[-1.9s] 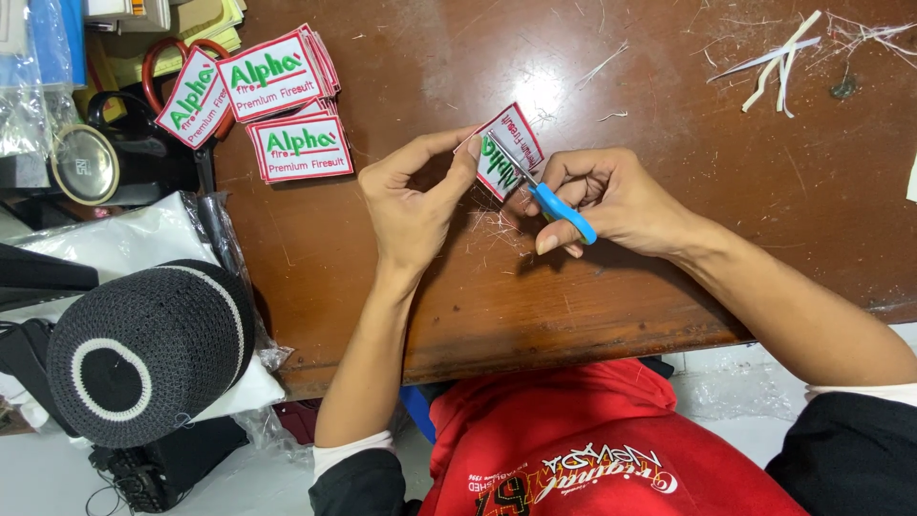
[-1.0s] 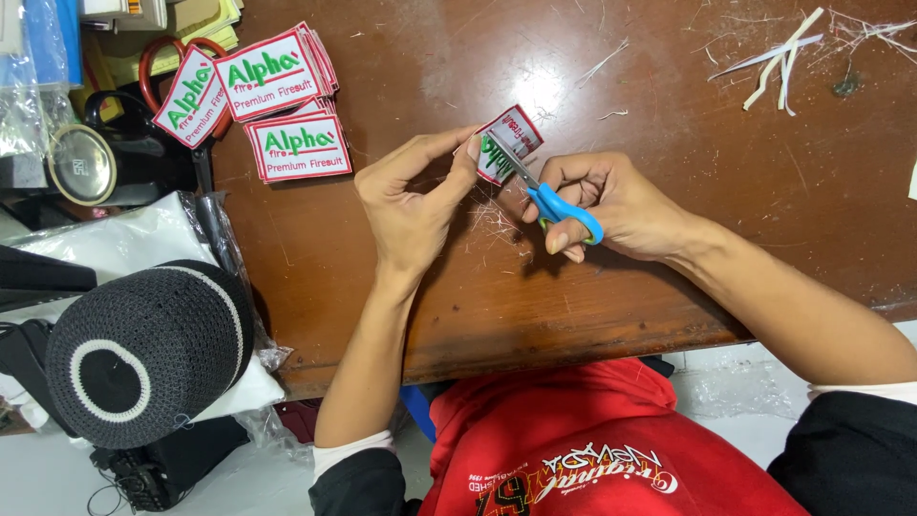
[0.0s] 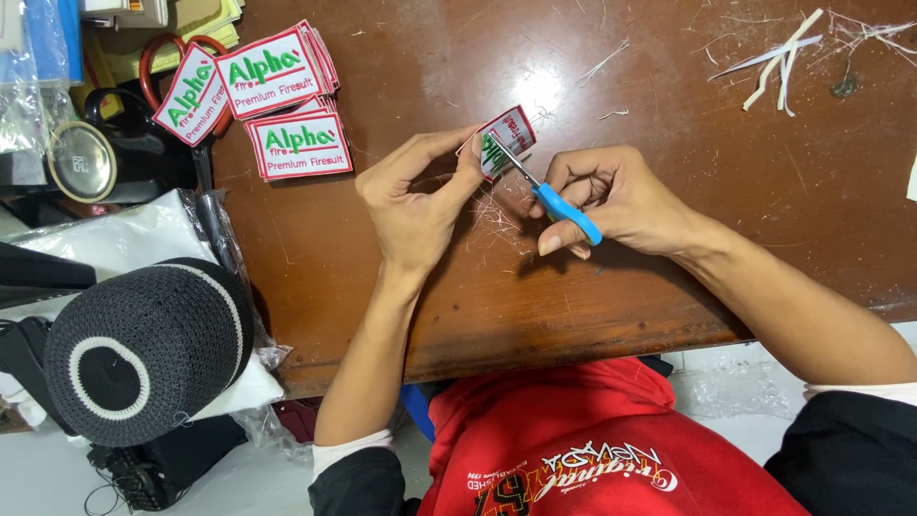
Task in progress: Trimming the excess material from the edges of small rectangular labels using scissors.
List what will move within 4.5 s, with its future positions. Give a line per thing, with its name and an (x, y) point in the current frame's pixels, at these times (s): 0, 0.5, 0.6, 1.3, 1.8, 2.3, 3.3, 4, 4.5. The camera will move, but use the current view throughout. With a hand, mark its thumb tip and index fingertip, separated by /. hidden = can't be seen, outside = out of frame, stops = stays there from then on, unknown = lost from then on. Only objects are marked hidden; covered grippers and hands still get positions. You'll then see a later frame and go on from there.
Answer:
red-bordered white Alpha label: (503, 143) (500, 139) (499, 138) (508, 152) (507, 148) (505, 148) (509, 144) (506, 138) (521, 158)

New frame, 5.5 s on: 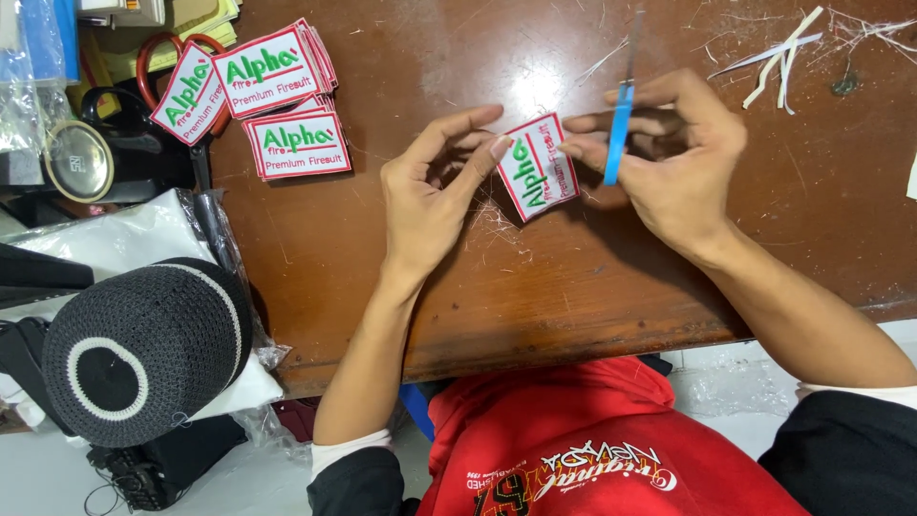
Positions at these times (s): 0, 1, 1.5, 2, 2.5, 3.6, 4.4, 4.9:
blue-handled scissors: (625, 100) (587, 167) (577, 174) (589, 163) (621, 116) (556, 186) (610, 119) (641, 78)
red-bordered white Alpha label: (536, 166) (542, 156) (541, 157) (543, 154) (528, 159) (512, 150) (521, 154) (554, 119)
left hand: (504, 149)/(494, 113) (523, 163)/(519, 156) (533, 166)/(526, 151) (523, 160)/(520, 150) (506, 156)/(501, 142) (493, 147)/(484, 134) (492, 148)/(490, 142) (493, 164)/(496, 176)
right hand: (565, 150)/(615, 112) (567, 159)/(603, 140) (556, 169)/(594, 148) (563, 161)/(606, 143) (563, 161)/(618, 121) (549, 246)/(564, 219) (558, 166)/(612, 134) (586, 118)/(643, 97)

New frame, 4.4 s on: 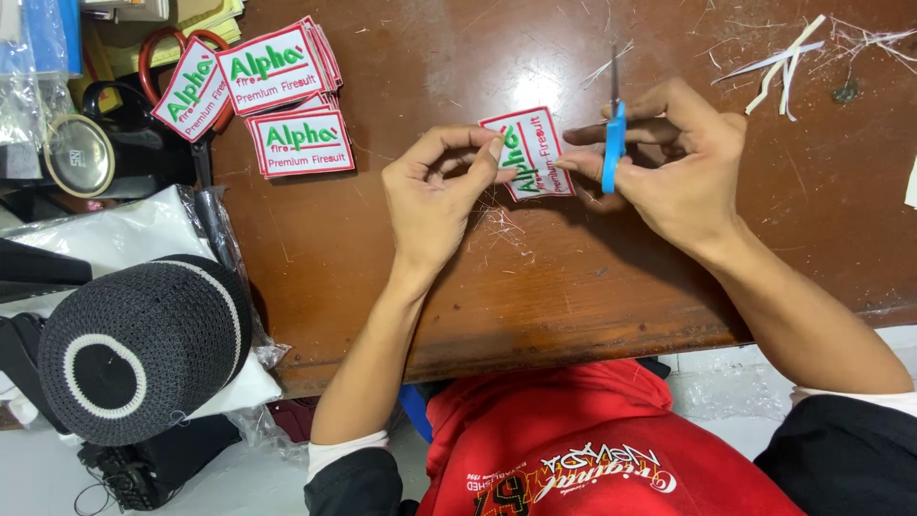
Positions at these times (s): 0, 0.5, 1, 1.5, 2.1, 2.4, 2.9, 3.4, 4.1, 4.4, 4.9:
blue-handled scissors: (616, 120) (648, 80) (634, 96) (614, 116) (581, 155) (586, 147) (612, 124) (560, 187) (560, 185) (550, 194) (553, 184)
red-bordered white Alpha label: (527, 153) (560, 119) (544, 137) (530, 141) (525, 152) (519, 164) (498, 154) (494, 151) (492, 146) (490, 135) (500, 131)
left hand: (498, 148)/(496, 141) (499, 164)/(502, 175) (530, 175)/(509, 112) (537, 169)/(527, 130) (536, 158)/(533, 159) (539, 167)/(528, 159) (496, 148)/(492, 138) (490, 141)/(490, 136) (487, 135)/(487, 131) (476, 125)/(481, 120) (485, 127)/(490, 119)
right hand: (563, 166)/(618, 135) (592, 118)/(650, 99) (578, 139)/(630, 116) (569, 161)/(614, 131) (554, 183)/(587, 151) (553, 179)/(595, 147) (572, 194)/(618, 153) (552, 247)/(561, 221) (553, 245)/(563, 215) (542, 243)/(549, 229) (546, 224)/(540, 219)

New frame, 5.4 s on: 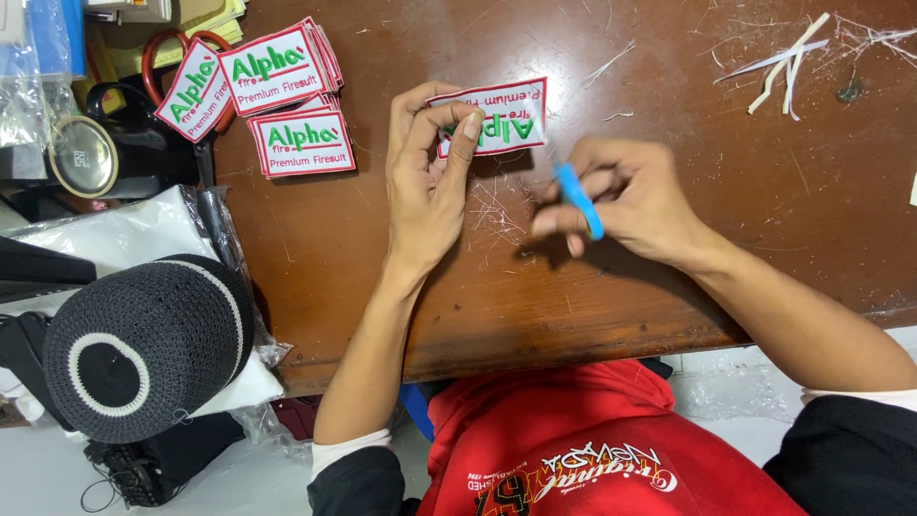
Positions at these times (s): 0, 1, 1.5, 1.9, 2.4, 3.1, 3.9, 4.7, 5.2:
blue-handled scissors: (567, 178) (646, 78) (618, 107) (605, 118) (589, 142) (597, 125) (606, 127) (639, 95) (664, 71)
red-bordered white Alpha label: (490, 119) (542, 126) (534, 175) (527, 182) (543, 193) (567, 184) (561, 173) (571, 162) (556, 152)
left hand: (473, 123)/(480, 116) (508, 190)/(469, 126) (530, 182)/(514, 126) (517, 159)/(501, 113) (532, 169)/(533, 151) (537, 170)/(526, 163) (533, 166)/(519, 118) (530, 166)/(533, 163) (500, 146)/(507, 144)
right hand: (545, 230)/(557, 206) (586, 123)/(643, 102) (570, 156)/(616, 130) (561, 171)/(608, 132) (555, 176)/(592, 148) (562, 161)/(604, 137) (567, 156)/(616, 132) (589, 128)/(640, 118) (592, 115)/(656, 94)

